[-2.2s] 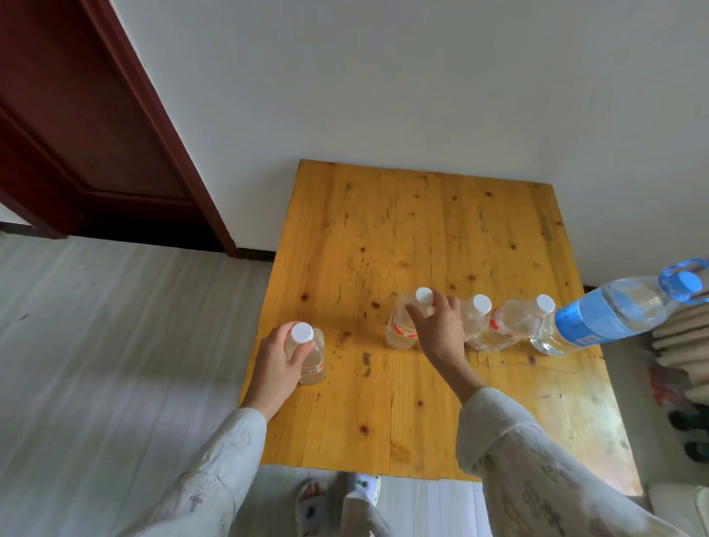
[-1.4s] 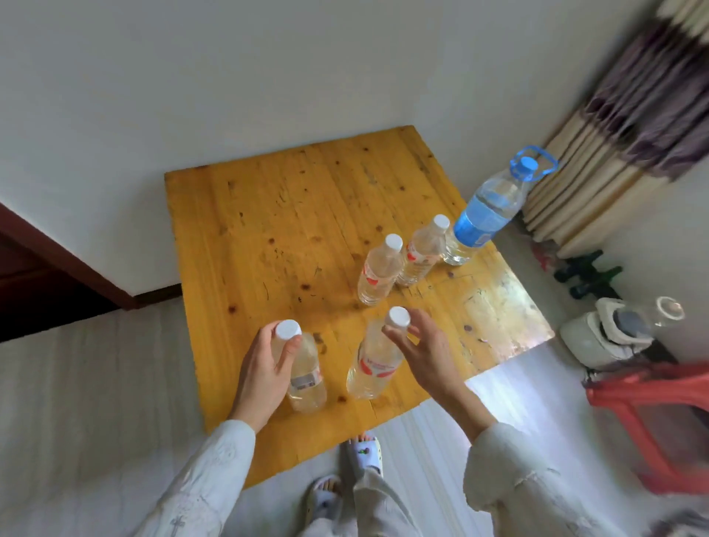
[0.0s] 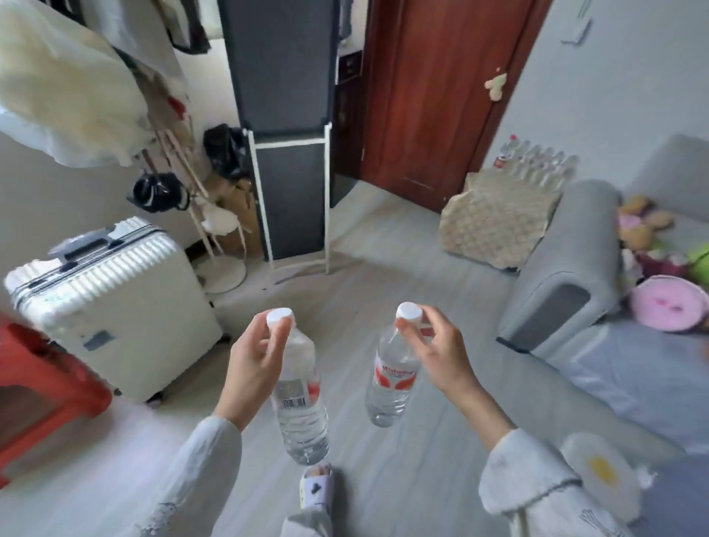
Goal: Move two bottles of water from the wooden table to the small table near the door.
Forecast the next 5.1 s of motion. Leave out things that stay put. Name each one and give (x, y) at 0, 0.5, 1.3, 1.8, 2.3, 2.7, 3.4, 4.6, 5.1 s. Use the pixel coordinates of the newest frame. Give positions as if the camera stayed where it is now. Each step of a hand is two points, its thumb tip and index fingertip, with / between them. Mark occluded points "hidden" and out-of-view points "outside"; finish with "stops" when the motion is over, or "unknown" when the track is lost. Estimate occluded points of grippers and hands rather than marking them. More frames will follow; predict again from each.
small white-capped water bottle: (297, 390) (395, 203) (492, 123) (501, 99) (510, 94) (520, 101) (514, 127) (516, 120) hidden
small white-capped water bottle: (394, 369) (454, 232) (518, 157) (521, 130) (527, 122) (535, 118) (522, 137) (524, 122) hidden
left hand: (288, 319)/(294, 315) (398, 186)/(399, 192) (482, 122)/(480, 132) (498, 99)/(497, 105) (508, 99)/(505, 105) (513, 112)/(510, 113) (509, 141)/(508, 141) (485, 132)/(482, 134) (456, 141)/(451, 144)
right hand: (394, 321)/(399, 314) (467, 206)/(471, 204) (525, 138)/(526, 139) (528, 117)/(529, 119) (530, 115)/(533, 117) (532, 119)/(536, 120) (519, 143)/(520, 144) (504, 130)/(501, 136) (461, 134)/(459, 138)

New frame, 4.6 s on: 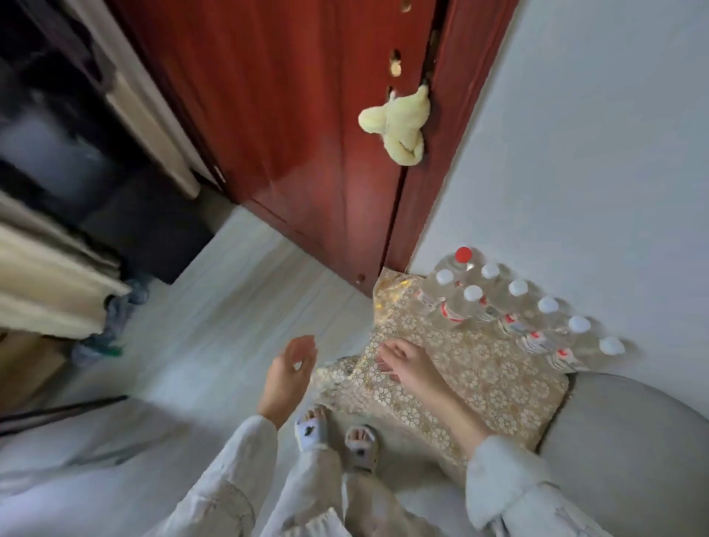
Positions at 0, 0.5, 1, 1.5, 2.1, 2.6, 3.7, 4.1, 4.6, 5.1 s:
left hand: (313, 350)/(314, 338) outside unknown
right hand: (377, 347)/(373, 350) outside unknown

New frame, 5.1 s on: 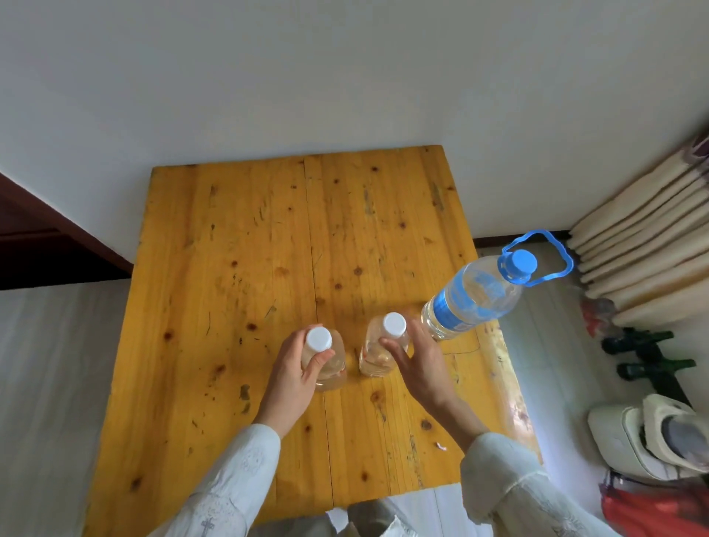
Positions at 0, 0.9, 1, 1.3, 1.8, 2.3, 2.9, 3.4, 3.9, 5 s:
small white-capped water bottle: (325, 358) outside outside hidden hidden hidden hidden hidden hidden hidden
small white-capped water bottle: (382, 345) outside outside hidden hidden hidden hidden hidden hidden hidden
left hand: (331, 347)/(325, 325) outside outside unknown
right hand: (380, 336)/(388, 320) outside outside unknown

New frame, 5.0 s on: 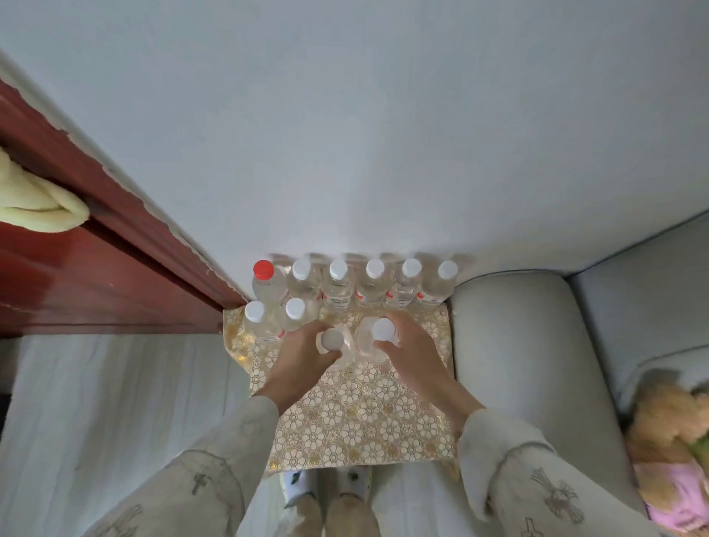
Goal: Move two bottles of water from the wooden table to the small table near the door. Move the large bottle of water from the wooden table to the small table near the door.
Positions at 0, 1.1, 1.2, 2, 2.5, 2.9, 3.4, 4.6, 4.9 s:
small white-capped water bottle: (336, 345) (340, 318) stops
small white-capped water bottle: (376, 338) (376, 316) stops
left hand: (339, 350)/(333, 327) (333, 394)/(315, 368) (315, 428)/(305, 405) unknown
right hand: (375, 337)/(378, 310) (369, 386)/(378, 362) (352, 423)/(359, 395) unknown

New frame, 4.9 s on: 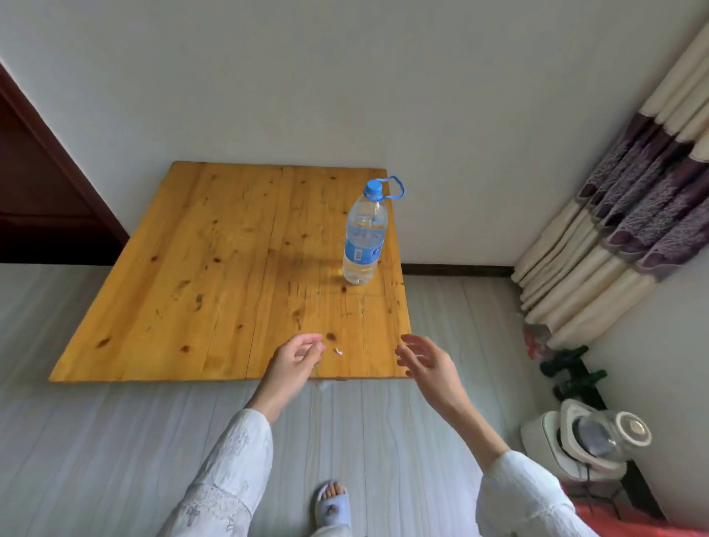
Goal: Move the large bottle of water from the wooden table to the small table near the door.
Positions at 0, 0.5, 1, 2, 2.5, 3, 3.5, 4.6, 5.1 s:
large water bottle with blue cap and handle: (364, 236) (364, 236) (366, 227) (435, 360) outside hidden hidden hidden hidden
left hand: (319, 342)/(326, 336) (356, 252)/(341, 238) (375, 213)/(358, 207) (421, 348)/(440, 330) outside unknown
right hand: (399, 344)/(397, 337) (385, 262)/(398, 248) (371, 228)/(375, 212) (415, 378)/(446, 360) outside unknown

